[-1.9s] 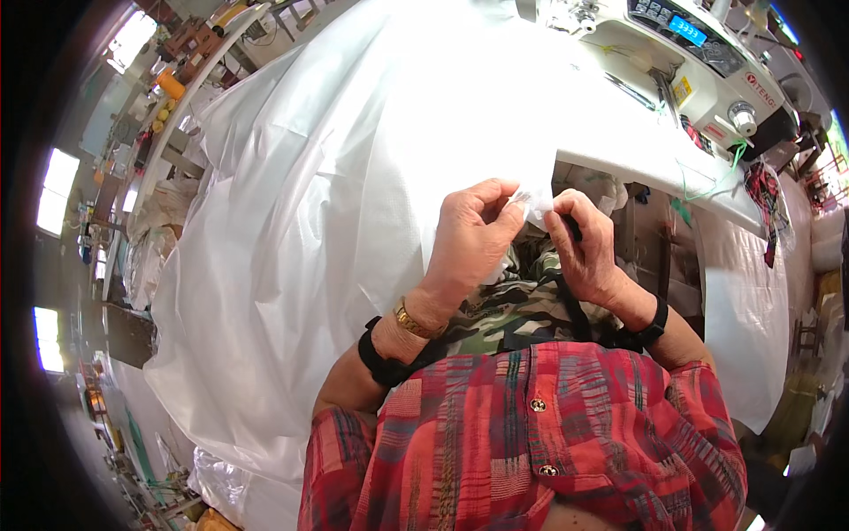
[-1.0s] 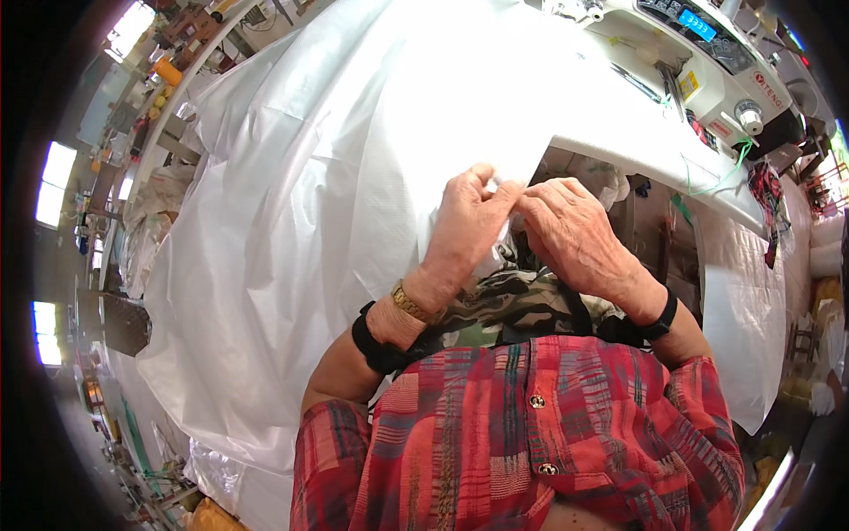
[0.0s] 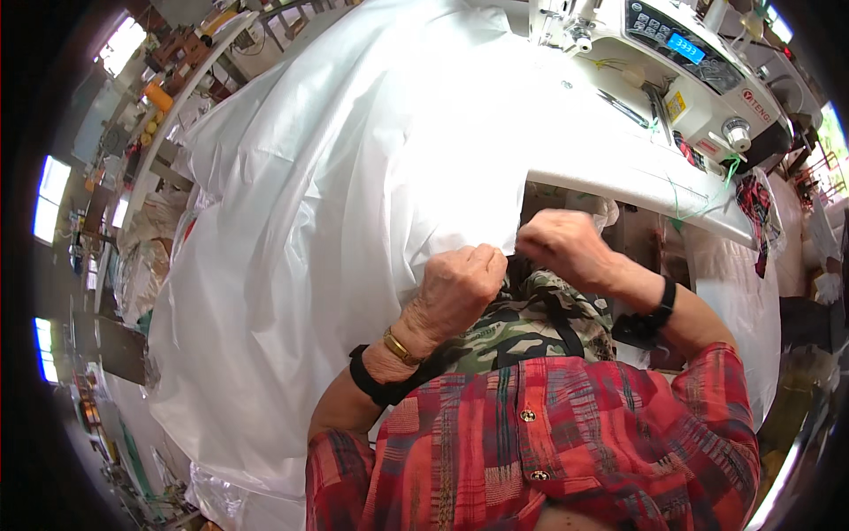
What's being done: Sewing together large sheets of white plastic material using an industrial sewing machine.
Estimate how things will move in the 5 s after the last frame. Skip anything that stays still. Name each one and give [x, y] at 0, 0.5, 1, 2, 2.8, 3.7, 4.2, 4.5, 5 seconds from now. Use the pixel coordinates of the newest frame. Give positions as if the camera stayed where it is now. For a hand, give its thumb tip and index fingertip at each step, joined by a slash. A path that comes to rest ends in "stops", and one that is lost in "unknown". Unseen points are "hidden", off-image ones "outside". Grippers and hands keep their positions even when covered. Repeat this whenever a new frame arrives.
large white woven plastic sack with folded hem: [338, 212] [331, 233] [327, 251] [329, 258] [328, 260] [317, 270] [319, 271] [319, 257] [330, 229]
left hand: [488, 273]/[488, 270] [538, 335]/[539, 299] [466, 258]/[480, 250] [493, 259]/[497, 253] [487, 259]/[493, 250] [482, 252]/[484, 247] [488, 257]/[492, 248] [480, 260]/[484, 246] [514, 286]/[514, 253]
right hand: [522, 252]/[525, 247] [522, 249]/[505, 235] [522, 257]/[502, 243] [525, 258]/[500, 243] [517, 261]/[500, 252] [520, 262]/[520, 261] [512, 258]/[505, 251] stops

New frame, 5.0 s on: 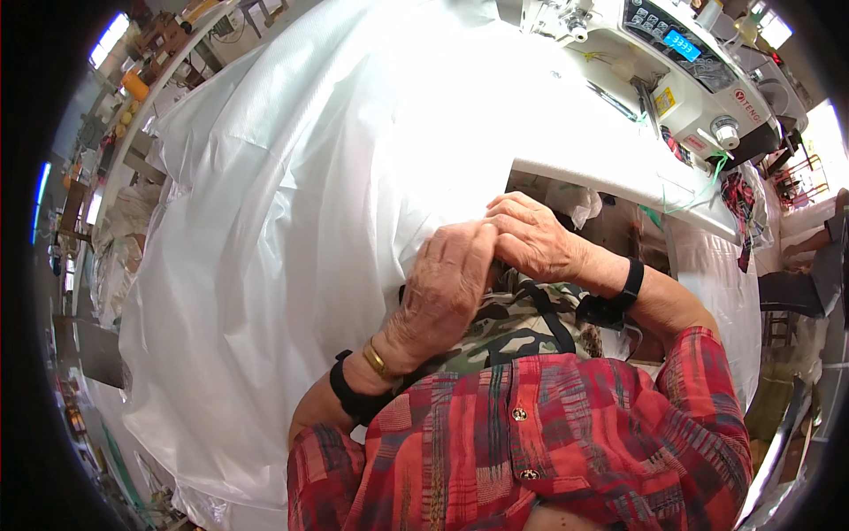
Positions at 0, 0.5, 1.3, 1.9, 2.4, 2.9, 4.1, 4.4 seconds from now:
large white woven plastic sack with folded hem: [305, 219] [315, 194] [341, 143] [380, 116] [364, 100] [363, 90] [349, 103] [353, 101]
left hand: [501, 279]/[503, 244] [466, 268]/[469, 256] [459, 233]/[456, 234] [510, 237]/[505, 244] [516, 160]/[513, 164] [521, 119]/[521, 121] [524, 95]/[518, 99] [515, 120]/[511, 121]
right hand: [494, 252]/[489, 240] [503, 181]/[494, 166] [495, 154]/[508, 133] [504, 114]/[528, 96] [512, 102]/[524, 89] [521, 93]/[523, 87] [530, 87]/[525, 88] [535, 90]/[523, 89]

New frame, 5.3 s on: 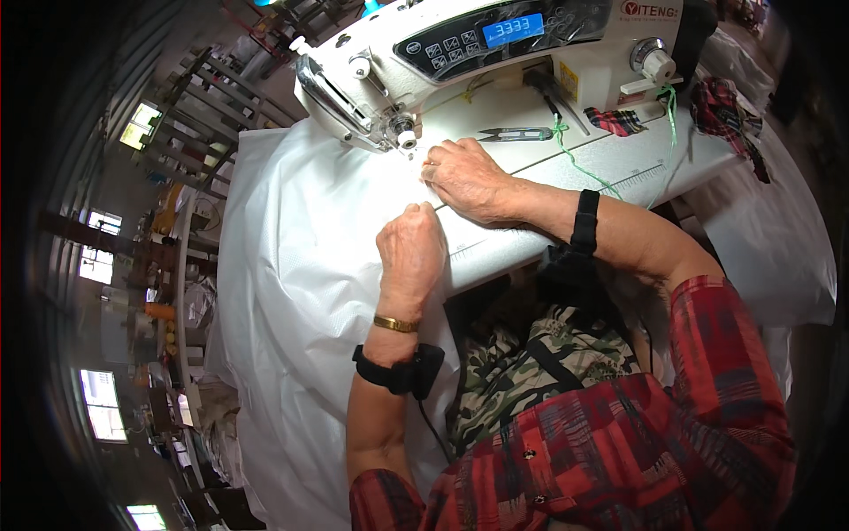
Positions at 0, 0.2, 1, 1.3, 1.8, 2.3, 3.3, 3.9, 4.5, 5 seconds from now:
large white woven plastic sack with folded hem: [312, 299] [310, 302] [312, 306] [313, 301] [311, 311] [303, 318] [302, 333] [301, 384] [321, 336] [290, 278]
left hand: [427, 221]/[424, 223] [426, 222]/[424, 221] [418, 199]/[416, 203] [418, 200]/[417, 205] [432, 225]/[430, 223] [414, 193]/[413, 196] [381, 225]/[375, 204] [414, 263]/[408, 236] [382, 468]/[363, 472] [385, 417]/[366, 414]
right hand: [431, 183]/[432, 183] [433, 183]/[434, 183] [438, 179]/[429, 178] [416, 137]/[416, 132] [421, 136]/[417, 132] [436, 147]/[442, 138] [419, 186]/[429, 173] [393, 214]/[375, 187] [350, 306]/[318, 278] [426, 445]/[417, 435]

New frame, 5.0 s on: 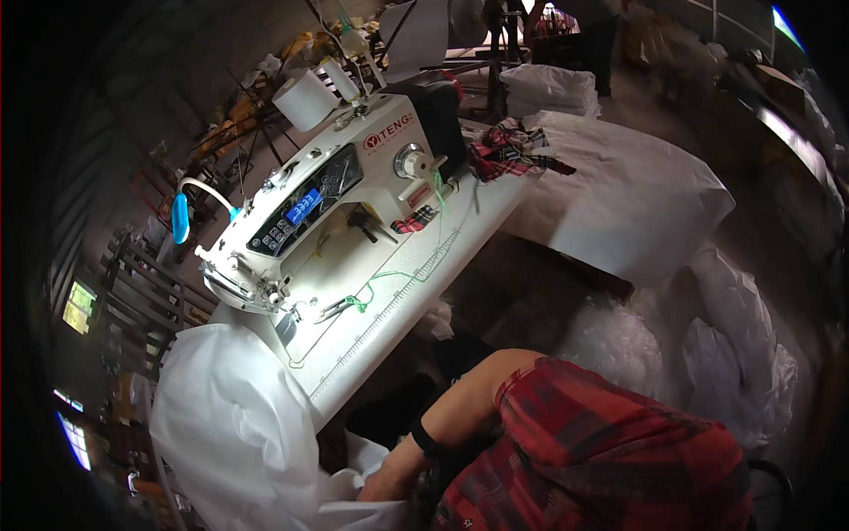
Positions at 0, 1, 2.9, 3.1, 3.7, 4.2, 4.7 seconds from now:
left hand: outside outside [337, 508]/[332, 511] [337, 501]/[336, 504] [338, 504]/[339, 505] stops
right hand: [398, 528]/[391, 524] [311, 424]/[310, 417] [318, 396]/[315, 396] stops

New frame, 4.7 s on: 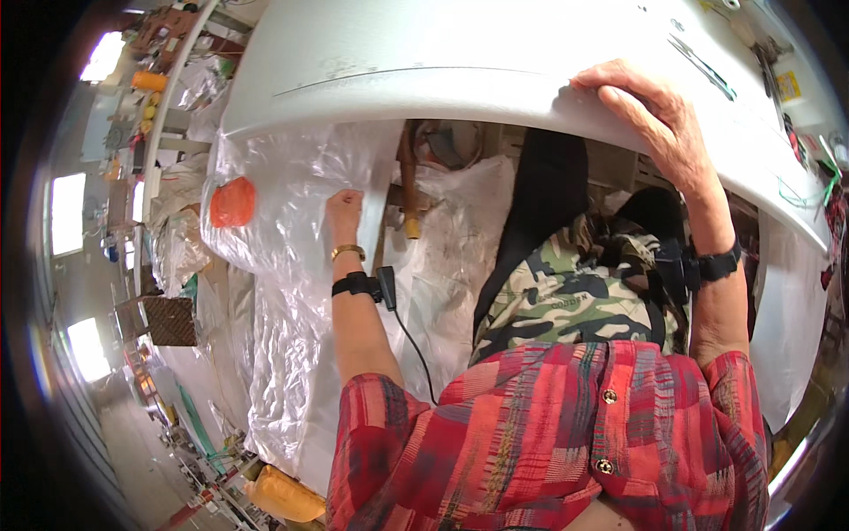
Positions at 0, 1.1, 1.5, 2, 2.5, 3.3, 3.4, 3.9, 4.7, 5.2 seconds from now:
flat white woven plastic sack: [338, 252] [352, 241] [390, 267] [432, 266] [552, 277] [457, 245] [468, 247] [527, 210] [570, 182] [470, 220]
left hand: [360, 192]/[357, 195] [328, 208]/[328, 208] [432, 315]/[432, 312] [188, 330]/[143, 304] [476, 208]/[494, 185] unknown
right hand: [601, 94]/[583, 85] [601, 90]/[580, 84] [473, 237]/[447, 219] [548, 201]/[546, 192] [667, 182]/[675, 179] [716, 283]/[717, 281] [717, 279]/[722, 271] [614, 384]/[631, 296] [702, 306]/[710, 301] [491, 31]/[482, 4]

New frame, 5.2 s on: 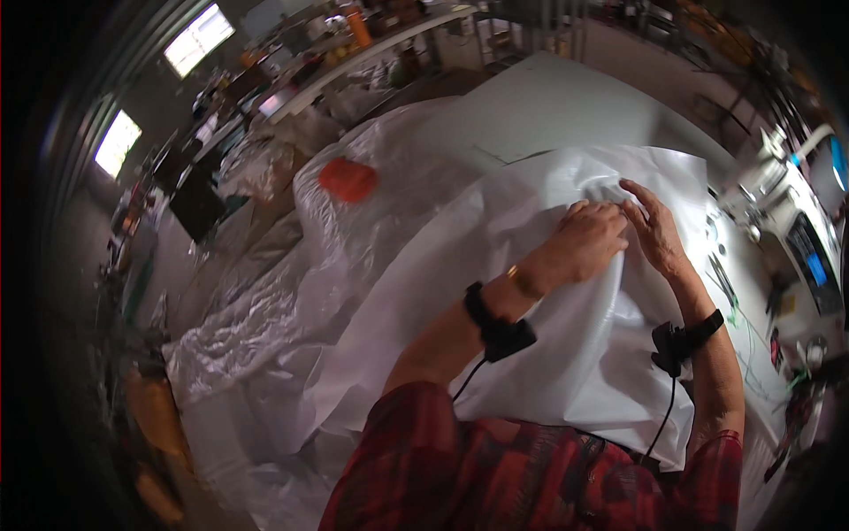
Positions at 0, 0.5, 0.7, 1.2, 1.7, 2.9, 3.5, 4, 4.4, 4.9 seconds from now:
flat white woven plastic sack: [544, 312] [551, 301] [546, 295] [542, 297] [543, 296] [633, 338] stops
clear plastic liner sheet: [325, 259] [325, 259] [325, 259] [325, 259] [342, 261] [323, 255] [295, 274] [614, 248] [578, 254] [649, 281]
left hand: [623, 247]/[621, 225] [479, 298]/[482, 297] [397, 251]/[397, 248] [366, 254]/[361, 249] [366, 240]/[362, 244] [380, 222]/[380, 216] [674, 182]/[674, 156] [563, 101]/[536, 103] [527, 139]/[510, 146] [643, 228]/[683, 203]
right hand: [626, 211]/[629, 191] [621, 231]/[631, 200] [622, 231]/[633, 200] [623, 229]/[633, 200] [625, 229]/[635, 200] [611, 227]/[621, 178] [537, 321]/[520, 293] [782, 313]/[771, 292] [691, 271]/[718, 242] [716, 258]/[706, 265]

